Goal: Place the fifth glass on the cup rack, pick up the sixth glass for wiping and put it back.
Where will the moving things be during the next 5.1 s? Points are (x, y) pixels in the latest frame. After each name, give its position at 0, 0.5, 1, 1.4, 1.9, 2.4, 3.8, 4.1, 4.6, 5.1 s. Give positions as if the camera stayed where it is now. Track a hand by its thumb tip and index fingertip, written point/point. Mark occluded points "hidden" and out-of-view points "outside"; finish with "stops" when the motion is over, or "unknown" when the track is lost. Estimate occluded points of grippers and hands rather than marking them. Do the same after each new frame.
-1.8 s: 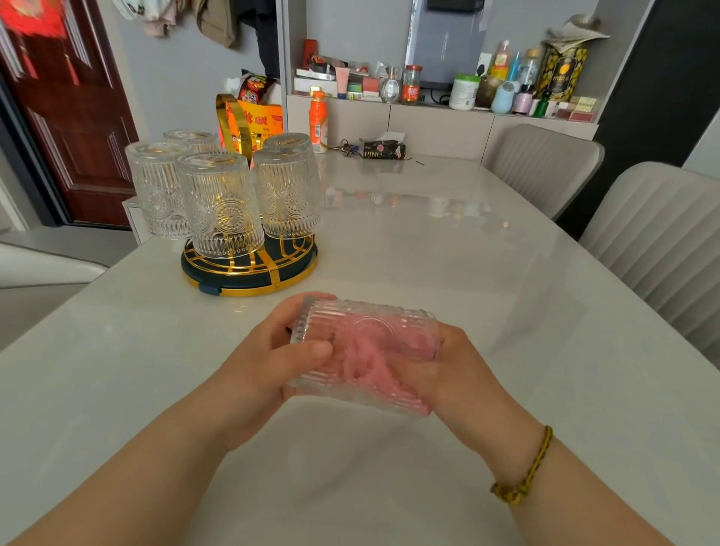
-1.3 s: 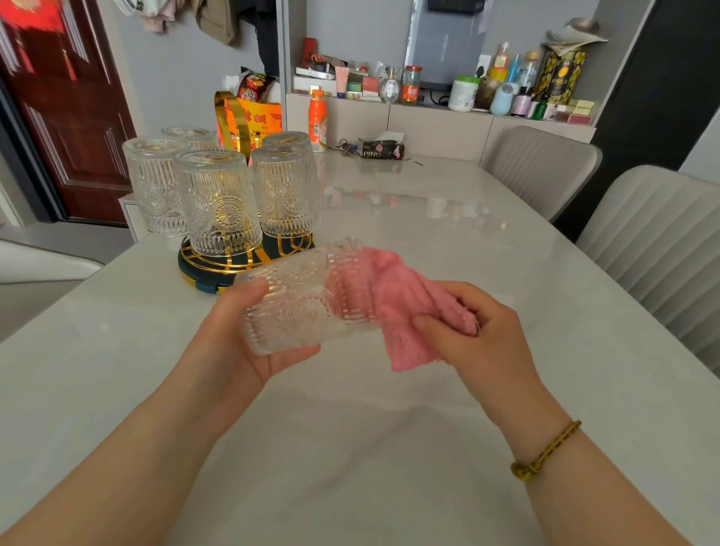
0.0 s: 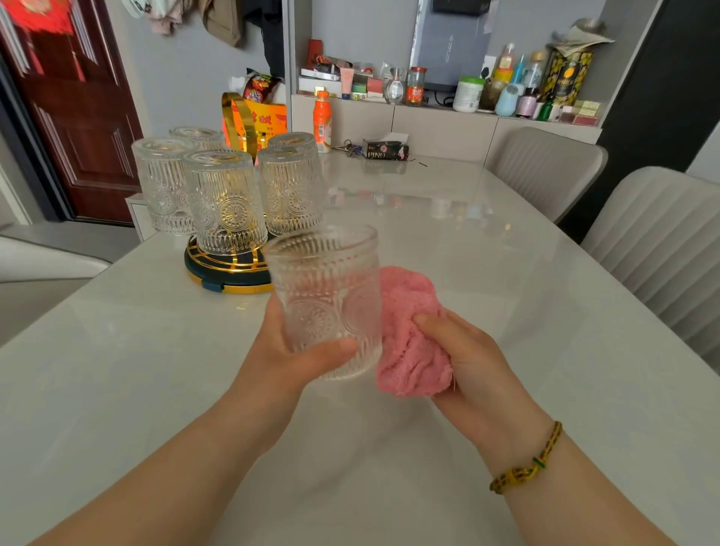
clear embossed drinking glass: (327, 302) (297, 280) (285, 278) (307, 290) (298, 285) (363, 334) (352, 341) (354, 333) (349, 342) (335, 346)
pink cloth: (409, 332) (367, 394) (351, 388) (362, 381) (366, 376) (436, 288) (405, 361) (404, 370) (398, 365) (403, 353)
left hand: (355, 360)/(332, 275) (352, 339)/(306, 271) (332, 320)/(295, 261) (357, 346)/(320, 272) (338, 338)/(310, 267) (371, 412)/(354, 293) (346, 332)/(345, 298) (334, 328)/(337, 283) (312, 279)/(329, 294) (271, 267)/(342, 291)
right hand: (404, 319)/(392, 304) (371, 372)/(348, 364) (344, 356)/(331, 345) (359, 344)/(340, 327) (362, 345)/(338, 329) (440, 312)/(439, 276) (382, 315)/(380, 307) (384, 318)/(375, 312) (379, 318)/(380, 312) (374, 329)/(389, 315)

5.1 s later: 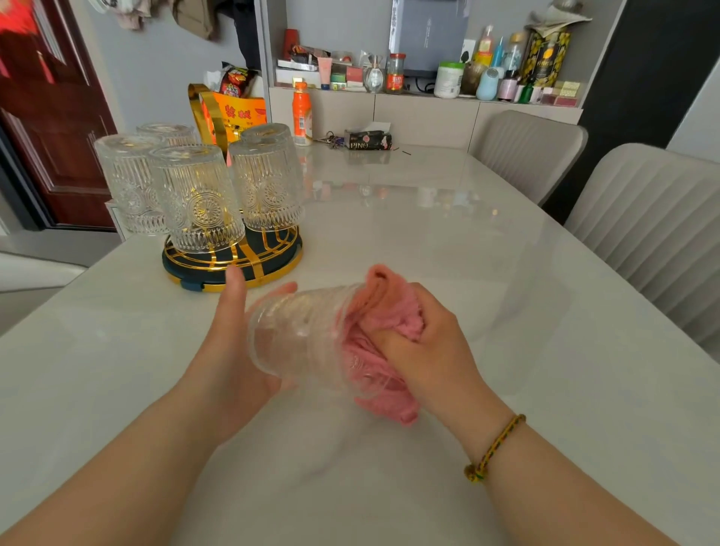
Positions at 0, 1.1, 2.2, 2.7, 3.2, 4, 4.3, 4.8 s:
clear embossed drinking glass: (313, 338) (329, 340) (306, 326) (333, 344) (321, 326) (326, 334) (330, 324) (282, 292)
pink cloth: (382, 341) (388, 339) (368, 362) (390, 333) (396, 324) (392, 323) (392, 330) (369, 327)
left hand: (241, 260)/(319, 282) (287, 282)/(315, 292) (258, 290)/(269, 261) (302, 285)/(328, 292) (252, 266)/(325, 271) (264, 275)/(344, 290) (295, 264)/(318, 269) (240, 260)/(226, 241)
right hand: (353, 318)/(366, 303) (357, 315)/(369, 297) (349, 310)/(322, 321) (361, 313)/(374, 296) (365, 307)/(381, 292) (367, 313)/(384, 294) (360, 308)/(368, 292) (358, 296)/(352, 282)

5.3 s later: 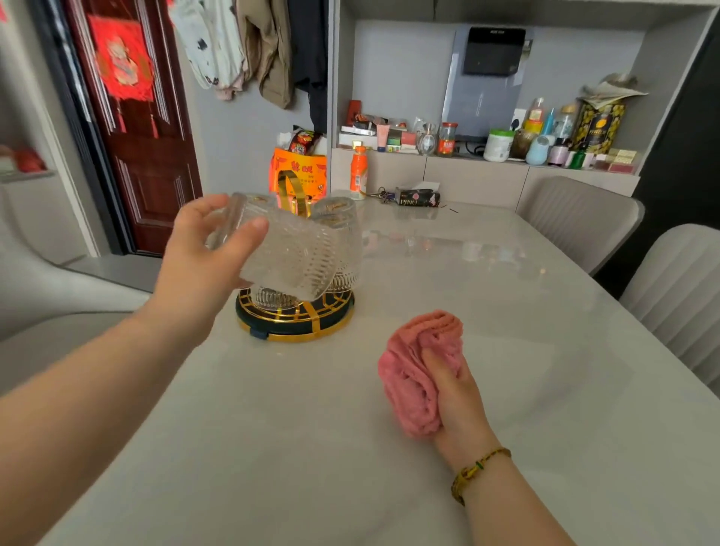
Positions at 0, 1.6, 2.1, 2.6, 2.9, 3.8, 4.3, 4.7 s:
clear embossed drinking glass: (281, 248) (300, 191) (302, 199) (304, 207) hidden hidden hidden hidden
pink cloth: (419, 369) (409, 358) (405, 360) (405, 365) (399, 369) (472, 521) (513, 534) (568, 537)
left hand: (254, 214)/(227, 197) (326, 174)/(297, 143) unknown
right hand: (416, 343)/(410, 332) (426, 341)/(399, 331) (404, 354)/(402, 343) (409, 341)/(399, 336) (407, 342)/(392, 335) (464, 490)/(499, 470) (531, 480)/(524, 467) (581, 484)/(614, 512)

